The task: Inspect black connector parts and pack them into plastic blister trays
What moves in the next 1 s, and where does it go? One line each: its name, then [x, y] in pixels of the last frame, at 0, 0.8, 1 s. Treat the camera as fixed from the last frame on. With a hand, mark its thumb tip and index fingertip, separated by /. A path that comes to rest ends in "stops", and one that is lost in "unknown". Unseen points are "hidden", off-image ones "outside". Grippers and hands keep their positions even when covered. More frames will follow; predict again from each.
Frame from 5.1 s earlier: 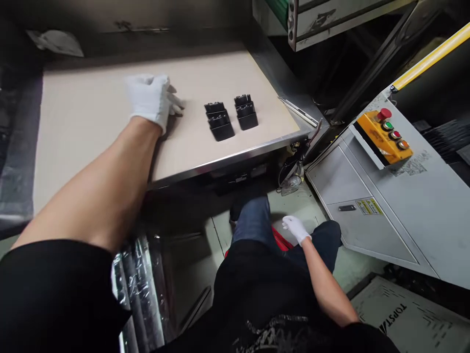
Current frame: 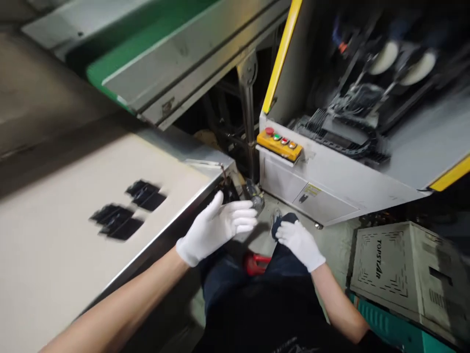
left hand: [224, 195]/[248, 208] [220, 235]/[226, 227] [220, 234]/[226, 225]

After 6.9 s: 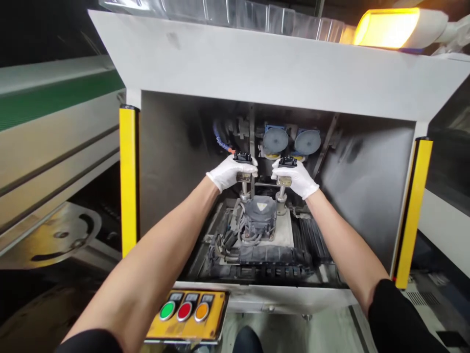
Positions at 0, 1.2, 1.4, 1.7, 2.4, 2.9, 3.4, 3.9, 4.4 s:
black connector part: [243, 159] [198, 110] hidden hidden hidden hidden hidden hidden hidden
black connector part: [288, 163] [264, 291] [255, 338] hidden hidden hidden hidden hidden hidden
black connector part: hidden hidden hidden hidden hidden hidden outside [285, 162] [287, 162]
left hand: [260, 172]/[256, 165] [233, 130]/[230, 135] unknown

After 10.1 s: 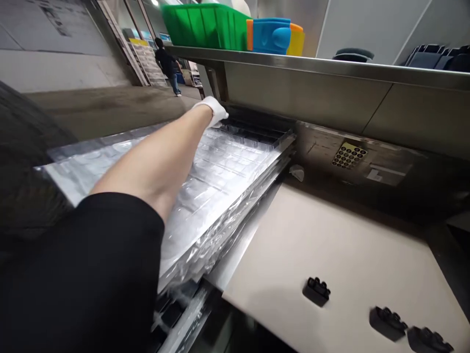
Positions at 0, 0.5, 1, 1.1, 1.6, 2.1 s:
black connector part: [316, 291] [316, 291] [316, 286] [318, 297] outside outside

